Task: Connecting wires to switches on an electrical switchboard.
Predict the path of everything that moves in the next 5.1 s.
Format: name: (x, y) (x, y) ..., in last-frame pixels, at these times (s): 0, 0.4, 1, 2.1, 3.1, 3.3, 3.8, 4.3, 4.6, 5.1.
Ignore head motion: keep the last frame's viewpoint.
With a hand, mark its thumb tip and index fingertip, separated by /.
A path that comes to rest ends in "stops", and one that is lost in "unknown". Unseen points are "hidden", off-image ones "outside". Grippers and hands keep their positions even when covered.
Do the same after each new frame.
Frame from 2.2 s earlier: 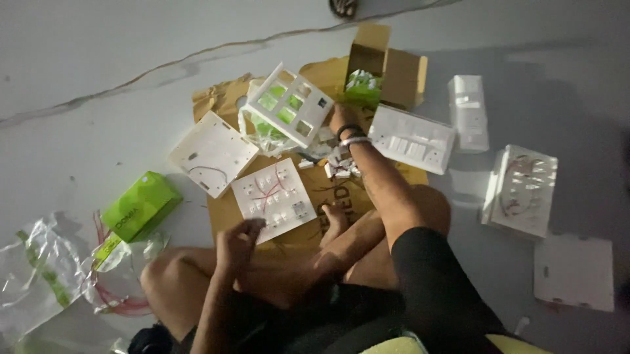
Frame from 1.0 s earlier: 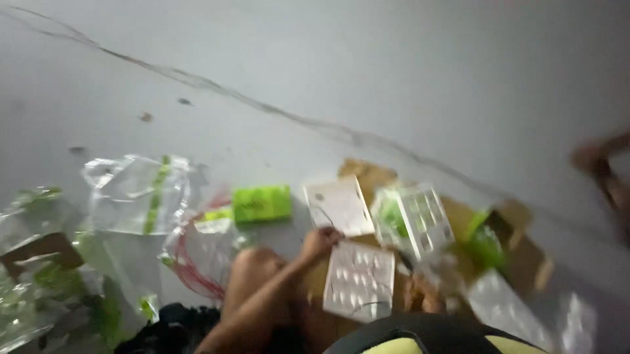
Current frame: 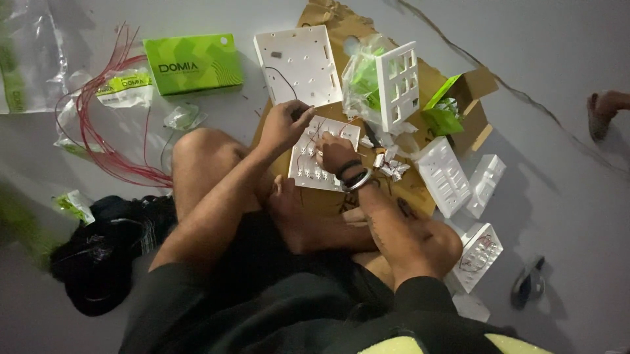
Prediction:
yellow tester screwdriver: hidden hidden hidden hidden (358, 156) (342, 148) stops
left hand: (313, 112)/(308, 114) (318, 111)/(311, 113) (311, 118)/(305, 119) (317, 130)/(312, 128) (321, 134)/(317, 126) (319, 132)/(315, 123) (325, 131)/(322, 121) (323, 130)/(321, 122) (321, 131)/(321, 123) (291, 136)/(298, 137)
right hand: (316, 156)/(317, 148) (339, 143)/(336, 137) (391, 157)/(390, 155) (378, 171)/(382, 168) (358, 152)/(366, 146) (339, 150)/(347, 141) (339, 149)/(347, 144) (338, 150)/(348, 145) (335, 148)/(342, 140) (335, 151)/(341, 143)

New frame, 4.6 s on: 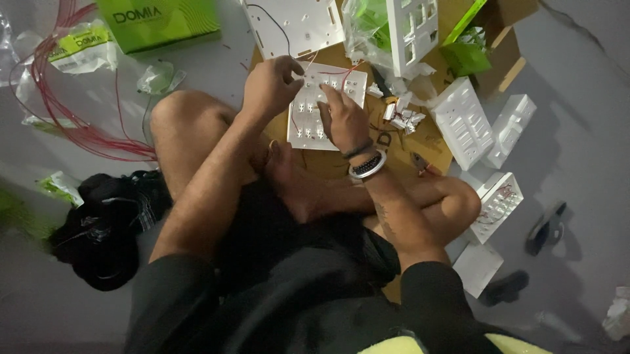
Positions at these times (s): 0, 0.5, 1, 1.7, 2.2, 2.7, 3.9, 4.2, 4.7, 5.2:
thin bare wire: (307, 67) hidden hidden hidden (292, 102) stops
left hand: (299, 81)/(298, 70) (266, 89)/(275, 90) (267, 96)/(266, 99) (267, 98)/(263, 101) (266, 101)/(264, 102) (269, 101)/(264, 103) (268, 101)/(267, 105) (269, 103)/(271, 104) stops

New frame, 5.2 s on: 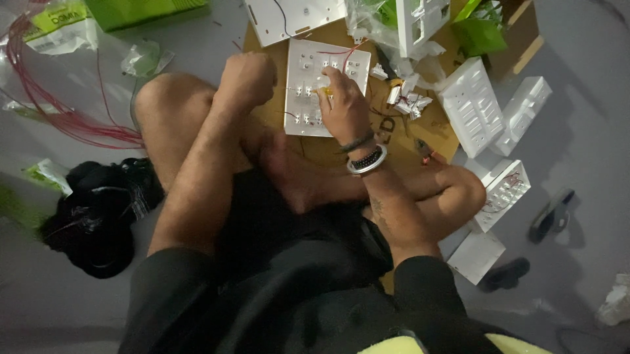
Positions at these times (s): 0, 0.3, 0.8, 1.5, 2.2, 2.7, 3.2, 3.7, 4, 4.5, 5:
yellow tester screwdriver: (325, 90) (322, 90) (323, 92) (326, 89) (323, 89) (339, 102) (330, 90) (310, 88) (307, 92) (303, 85) (309, 90)
right hand: (318, 90)/(325, 72) (317, 91)/(324, 70) (318, 95)/(324, 71) (322, 92)/(329, 76) (321, 94)/(324, 79) (342, 93)/(343, 73) (331, 89)/(326, 82) (305, 91)/(308, 86) (300, 91)/(307, 97) (298, 93)/(302, 91) (312, 91)/(312, 82)

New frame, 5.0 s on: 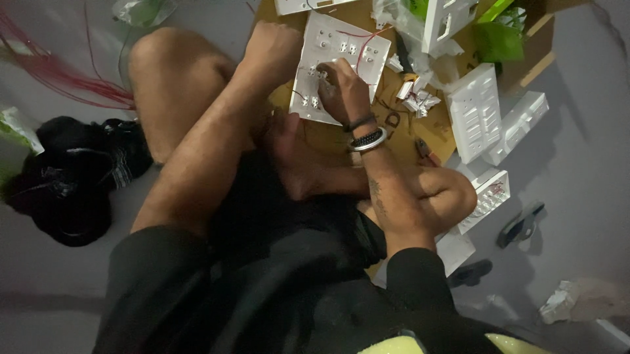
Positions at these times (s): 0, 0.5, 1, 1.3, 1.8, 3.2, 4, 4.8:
yellow tester screwdriver: (325, 71) (325, 71) (328, 73) (327, 73) (329, 74) (347, 69) hidden hidden
left hand: (288, 54)/(285, 55) (286, 52)/(287, 54) (287, 51)/(286, 51) (292, 46)/(291, 43) (287, 51)/(285, 47) (293, 48)/(289, 42) (442, 56)/(439, 53) (284, 109)/(277, 104)
right hand: (328, 73)/(330, 64) (325, 71)/(333, 72) (325, 76)/(331, 73) (329, 72)/(332, 73) (321, 78)/(320, 68) (341, 68)/(350, 51) (253, 77)/(249, 57) (271, 58)/(276, 31)

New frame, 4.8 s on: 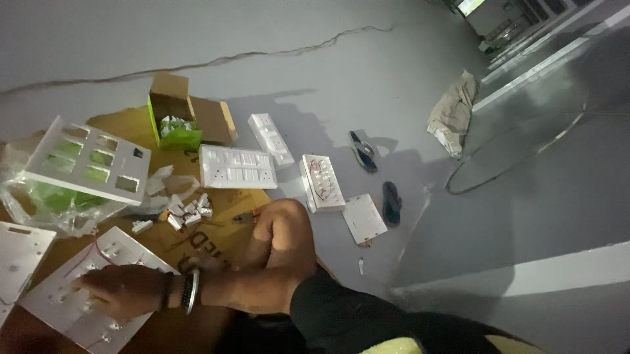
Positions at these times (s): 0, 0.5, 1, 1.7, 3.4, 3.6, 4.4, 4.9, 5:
yellow tester screwdriver: hidden hidden (99, 289) hidden (116, 268) (120, 277) (168, 251) (180, 267) (182, 262)
thin bare wire: hidden hidden hidden hidden hidden hidden (139, 264) (146, 273) (145, 275)
right hand: (92, 307)/(77, 294) (90, 322)/(79, 310) (82, 314)/(92, 307) (83, 297)/(102, 300) (97, 285)/(97, 287) (106, 288)/(105, 285) (144, 257)/(143, 257) (157, 261)/(155, 261) (159, 261)/(159, 259)

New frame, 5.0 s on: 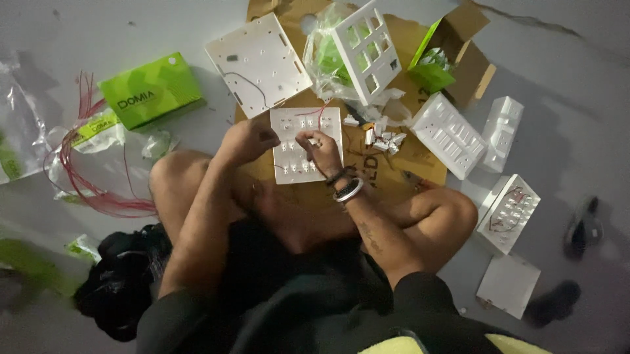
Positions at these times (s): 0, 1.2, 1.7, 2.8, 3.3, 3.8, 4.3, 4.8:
yellow tester screwdriver: (314, 150) (324, 151) (327, 148) (309, 136) (296, 124) stops
thin bare wire: (287, 141) (284, 143) (285, 140) hidden (282, 127) (283, 130) (290, 131) (289, 127)
left hand: (278, 141)/(274, 137) (263, 144)/(261, 146) (266, 146)/(266, 148) (272, 134)/(267, 139) (268, 116)/(264, 100) (273, 114)/(266, 91) (279, 125)/(276, 119) (277, 118)/(274, 90)
right hand: (302, 138)/(301, 135) (317, 135)/(316, 135) (322, 140)/(319, 136) (305, 138)/(306, 123) (294, 126)/(294, 109) (292, 123)/(296, 110) (293, 125)/(293, 111) (291, 124)/(293, 116)

